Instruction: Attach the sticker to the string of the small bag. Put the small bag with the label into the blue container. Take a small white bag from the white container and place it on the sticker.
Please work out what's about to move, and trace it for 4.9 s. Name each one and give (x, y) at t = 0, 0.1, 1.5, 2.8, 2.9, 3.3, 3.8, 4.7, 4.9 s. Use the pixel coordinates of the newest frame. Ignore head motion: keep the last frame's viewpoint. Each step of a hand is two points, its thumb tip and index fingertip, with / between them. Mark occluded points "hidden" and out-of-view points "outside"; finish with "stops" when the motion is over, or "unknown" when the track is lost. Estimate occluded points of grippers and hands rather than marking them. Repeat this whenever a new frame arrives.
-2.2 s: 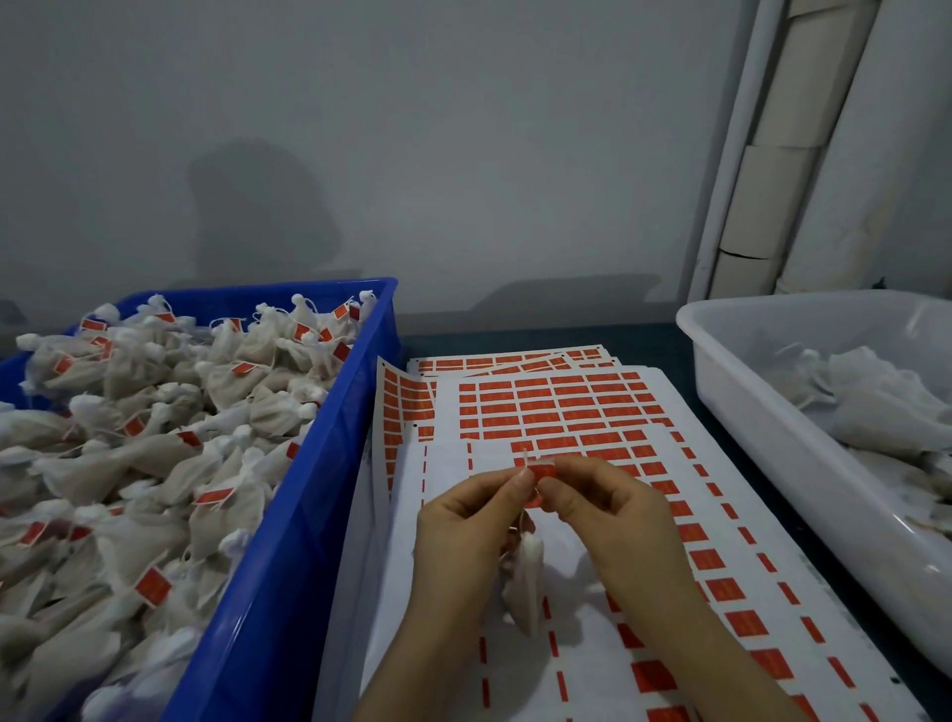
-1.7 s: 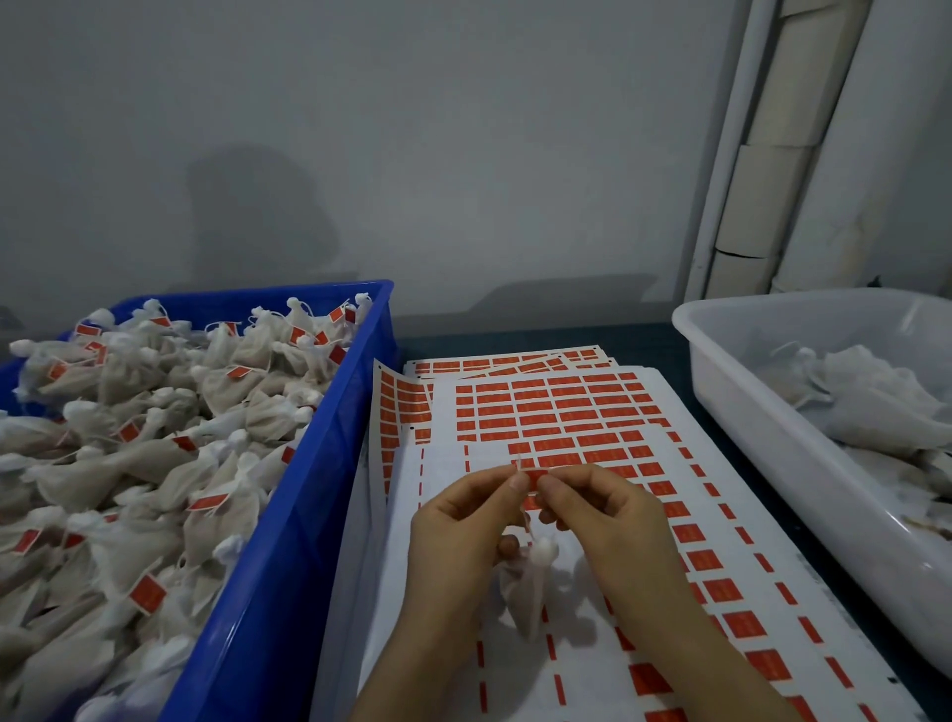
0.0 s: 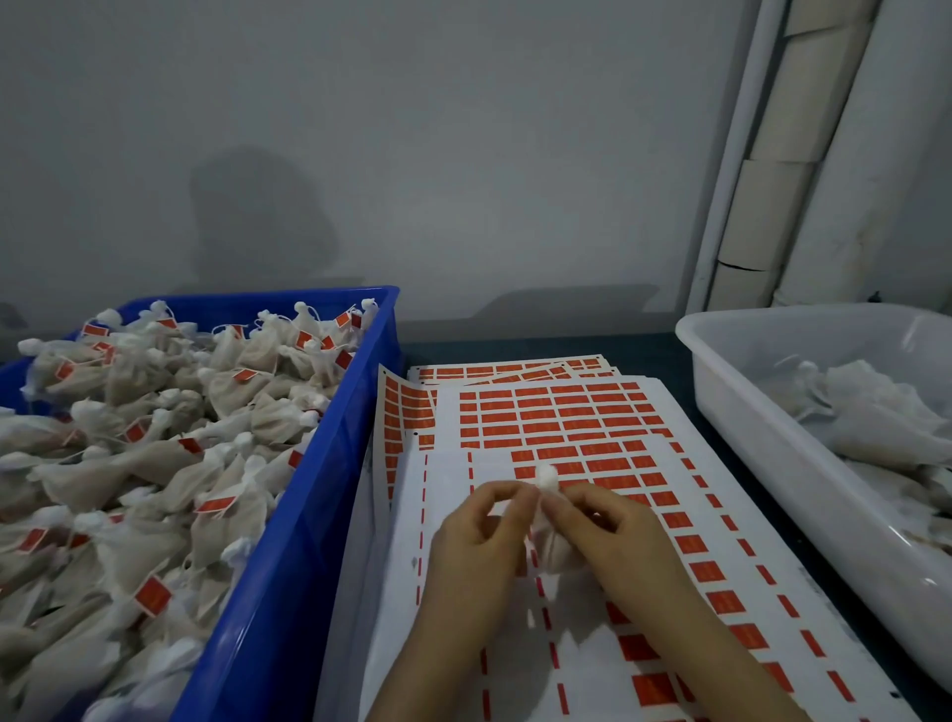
small white drawstring bag: (550, 529) (544, 536) (199, 523) hidden hidden hidden hidden hidden hidden
left hand: (526, 483)/(538, 488) (542, 495)/(542, 488) (465, 436)/(419, 371) unknown

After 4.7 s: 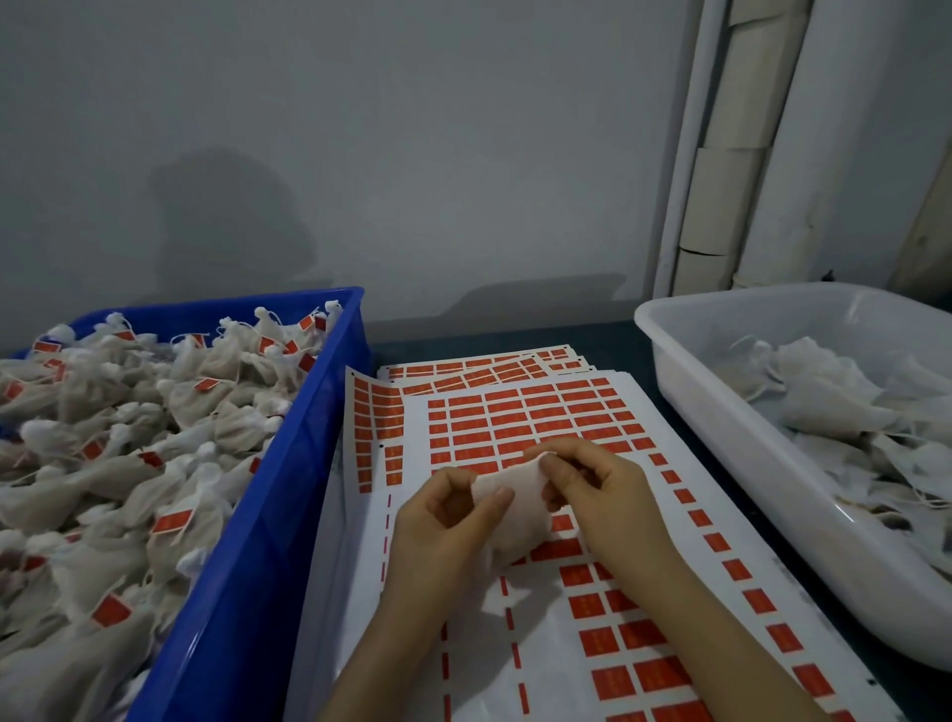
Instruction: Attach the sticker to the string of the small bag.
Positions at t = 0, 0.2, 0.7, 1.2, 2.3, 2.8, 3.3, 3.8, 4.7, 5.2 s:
small white drawstring bag: (516, 506) (522, 498) (531, 494) (518, 467) (499, 518) (471, 511) (445, 504) (483, 533) stops
left hand: (509, 486)/(496, 480) (498, 487)/(494, 485) (486, 485)/(500, 485) (504, 498)/(507, 497) (531, 506)/(528, 501) (492, 495)/(532, 533) (468, 487)/(472, 499) (494, 530)/(489, 506) (464, 488)/(488, 481) (447, 484)/(471, 483)
right hand: (538, 456)/(532, 456) (547, 447)/(542, 446) (537, 449)/(542, 429) (497, 499)/(493, 495) (573, 431)/(555, 435) (527, 465)/(510, 454) (494, 506)/(491, 501) (480, 535)/(478, 524) (482, 515)/(478, 503) (487, 505)/(484, 493)

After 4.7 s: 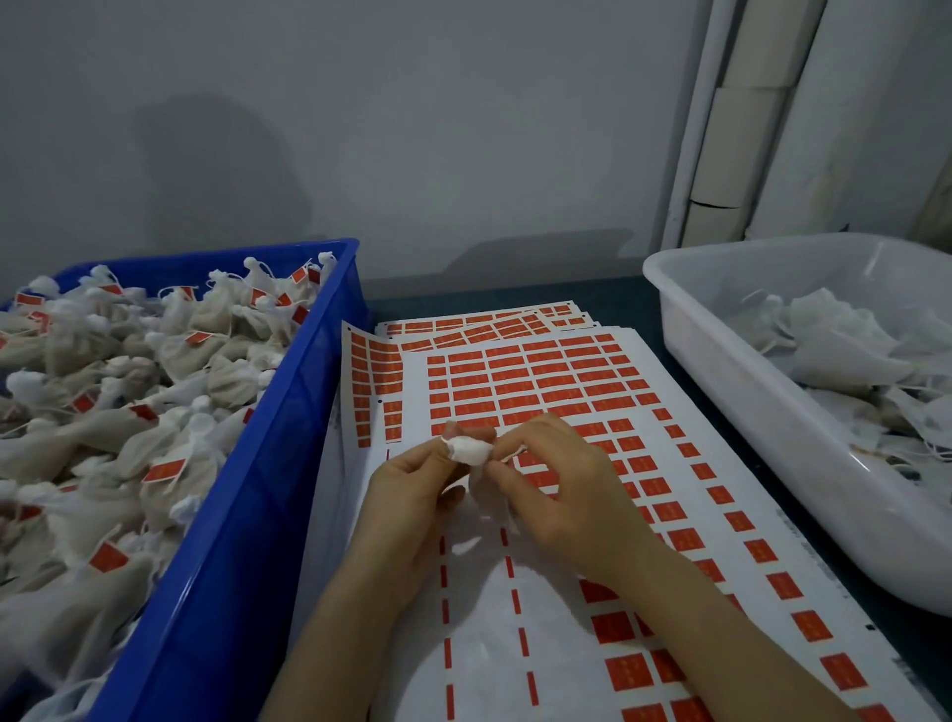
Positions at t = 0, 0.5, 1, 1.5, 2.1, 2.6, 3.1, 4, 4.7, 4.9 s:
small white drawstring bag: (479, 476) (481, 480) (495, 497) (503, 500) (510, 517) (491, 530) (509, 513) (502, 499) (511, 547) (496, 542)
left hand: (464, 440)/(490, 433) (447, 436)/(472, 435) (461, 435)/(485, 442) (496, 458)/(512, 444) (485, 454)/(505, 466) (488, 439)/(501, 433) (531, 463)/(509, 421) (508, 445)/(503, 444) (506, 467)/(524, 475) (476, 449)/(486, 460)
right hand: (483, 465)/(479, 454) (488, 455)/(485, 444) (484, 452)/(487, 450) (494, 451)/(484, 440) (501, 434)/(479, 443) (490, 452)/(478, 476) (510, 431)/(502, 456) (534, 414)/(511, 437) (517, 421)/(505, 429) (509, 448)/(498, 441)

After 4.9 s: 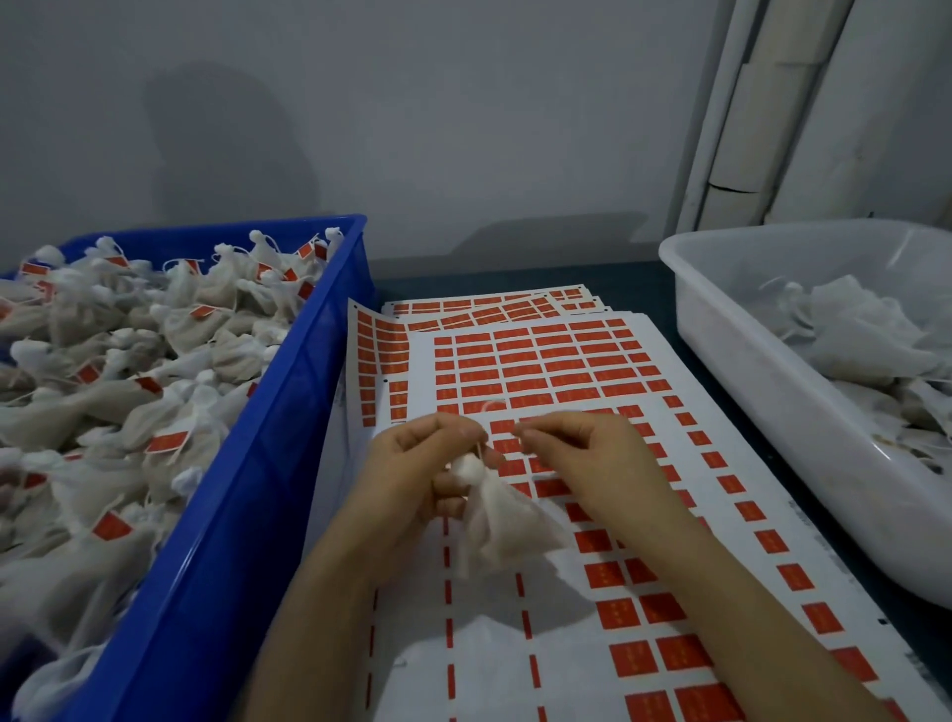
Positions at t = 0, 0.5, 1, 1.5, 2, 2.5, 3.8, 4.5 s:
small white drawstring bag: (501, 521) (441, 502) (425, 495) (421, 489) (420, 490) (430, 493) (446, 565) (446, 570)
partly used sheet of red stickers: (565, 558) (565, 558) (565, 558) (565, 558) (565, 558) (559, 594) stops
left hand: (484, 427)/(494, 439) (420, 418)/(424, 412) (405, 410)/(406, 406) (402, 410)/(401, 404) (398, 410)/(397, 406) (407, 406)/(411, 410) (465, 478)/(472, 490) (468, 487)/(472, 502)
right hand: (517, 429)/(505, 421) (486, 531)/(493, 471) (492, 510)/(492, 476) (495, 504)/(492, 490) (491, 533)/(496, 477) (487, 539)/(499, 476) (477, 545)/(493, 488) (500, 524)/(493, 508)

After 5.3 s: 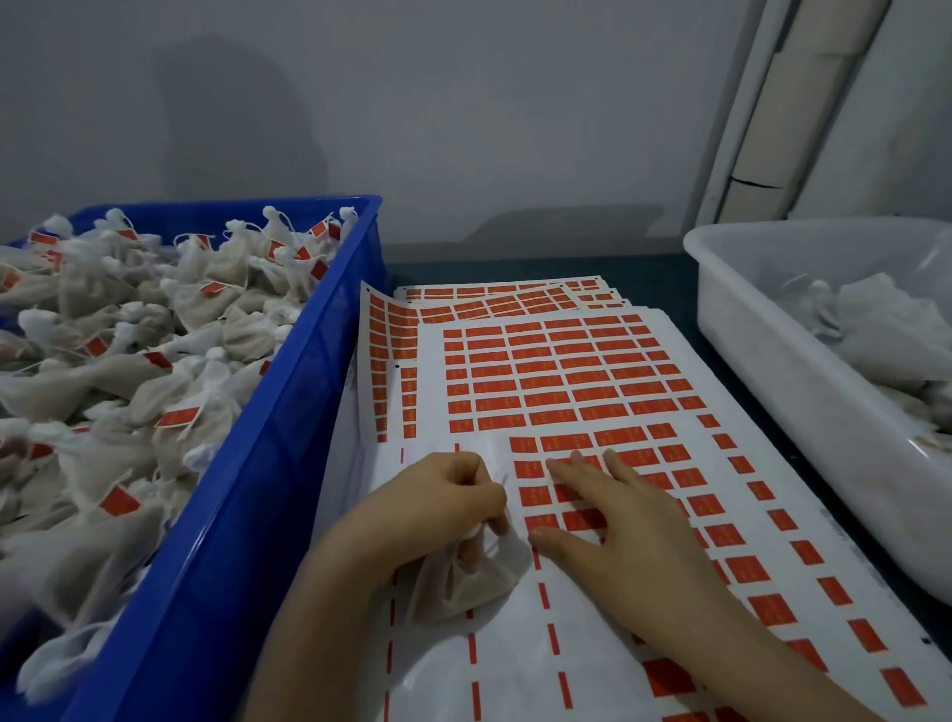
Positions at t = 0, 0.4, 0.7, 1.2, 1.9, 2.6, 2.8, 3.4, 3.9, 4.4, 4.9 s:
small white drawstring bag: (463, 576) (461, 583) (459, 588) (464, 499) (459, 477) (467, 483) (465, 482) (457, 465) (517, 482) (524, 492) (527, 489)
red label sticker: (524, 444) (524, 444) (524, 444) (524, 444) (520, 429) (516, 416) (536, 403) (587, 367) (572, 354) (625, 336) (585, 357)
partly used sheet of red stickers: (586, 585) (583, 584) (587, 588) (595, 583) (590, 497) (574, 534) (572, 535) (580, 530) stops
left hand: (508, 489)/(509, 502) (507, 489)/(505, 501) (510, 496)/(509, 509) (548, 428)/(528, 387) (497, 412)/(516, 376) (505, 411)/(515, 382) (506, 403)/(513, 379) (503, 357)/(487, 304) (557, 397)/(524, 273) (570, 405)/(570, 387) (552, 384)/(560, 385)
right hand: (516, 517)/(548, 436) (501, 545)/(522, 455) (504, 527)/(521, 465) (526, 533)/(554, 443) (496, 439)/(511, 393) (517, 418)/(511, 407) (529, 413)/(524, 408) (583, 386)/(579, 384) (558, 384)/(523, 397) (579, 375)/(585, 384) (604, 375)/(592, 370)

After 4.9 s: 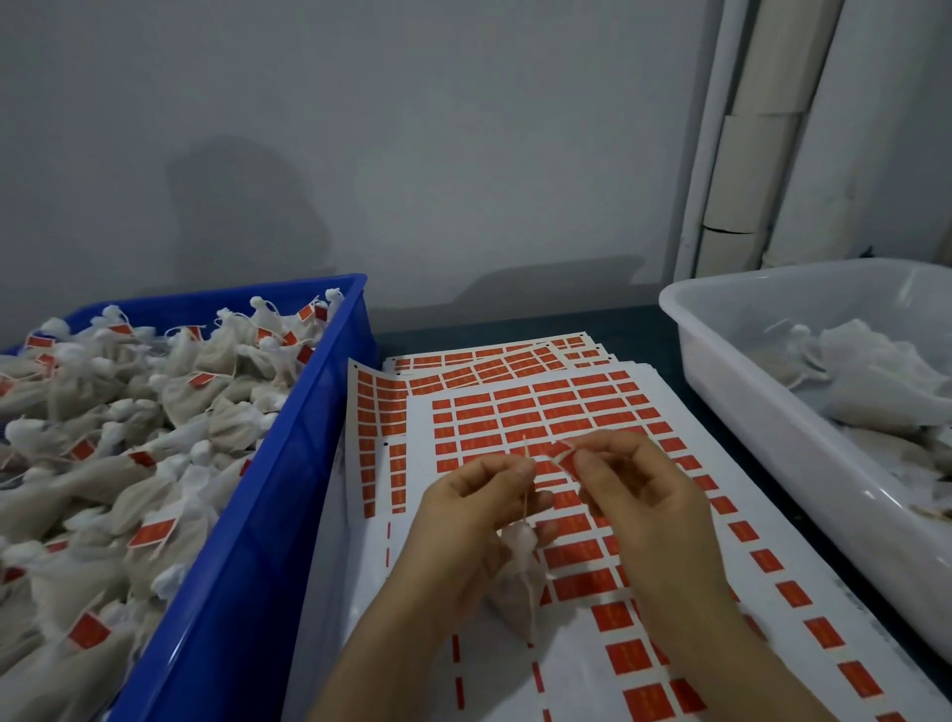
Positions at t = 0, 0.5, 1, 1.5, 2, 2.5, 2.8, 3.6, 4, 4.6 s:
small white drawstring bag: (518, 581) (524, 588) (526, 595) (526, 597) (525, 592) (525, 589) (527, 591) (531, 596) (531, 595) (526, 573)
red label sticker: (553, 454) (544, 478) (549, 480) (551, 473) (549, 470) (547, 477) (548, 476) (561, 462) (566, 464) (550, 456)
left hand: (535, 464)/(545, 463) (542, 469)/(561, 455) (538, 468)/(562, 464) (568, 484)/(576, 464) (553, 485)/(552, 455) (535, 461)/(547, 457) (552, 471)/(560, 465) (571, 483)/(566, 436) (563, 485)/(567, 446) (537, 454)/(547, 438)
right hand: (582, 459)/(572, 451) (557, 480)/(563, 438) (555, 479)/(562, 442) (561, 469)/(567, 449) (559, 467)/(570, 448) (581, 461)/(575, 451) (558, 466)/(568, 461) (580, 467)/(577, 466) (576, 467)/(573, 457) (559, 474)/(559, 456)

